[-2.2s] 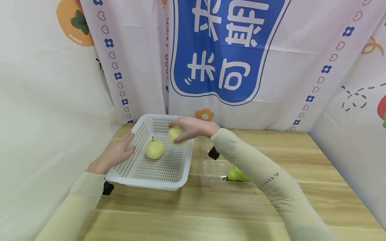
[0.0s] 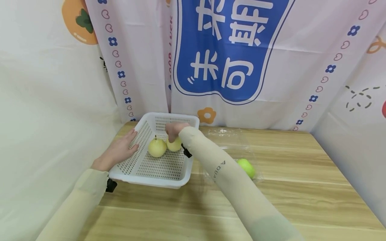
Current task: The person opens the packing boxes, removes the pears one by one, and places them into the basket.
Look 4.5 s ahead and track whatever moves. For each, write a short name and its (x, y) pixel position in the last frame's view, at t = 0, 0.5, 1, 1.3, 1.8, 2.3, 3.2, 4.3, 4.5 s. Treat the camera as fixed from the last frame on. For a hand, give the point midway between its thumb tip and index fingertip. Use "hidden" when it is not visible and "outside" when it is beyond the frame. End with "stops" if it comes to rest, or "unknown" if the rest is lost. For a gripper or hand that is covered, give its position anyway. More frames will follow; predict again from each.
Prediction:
green pear: (244, 169) (244, 169) (244, 169) (244, 169) (244, 169) (244, 169) (244, 169) (242, 176) (241, 176)
right hand: (167, 139) (167, 138) (166, 131) (170, 129) (178, 133) (189, 142) (212, 159) (231, 176) (232, 178)

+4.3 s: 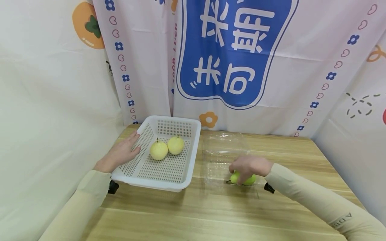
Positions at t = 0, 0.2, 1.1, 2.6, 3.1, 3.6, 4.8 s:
green pear: (244, 177) (243, 177) (238, 169) (195, 143) (179, 143) (175, 148) hidden
right hand: (232, 180) (233, 181) (227, 170) (182, 142) (168, 142) (163, 147) unknown

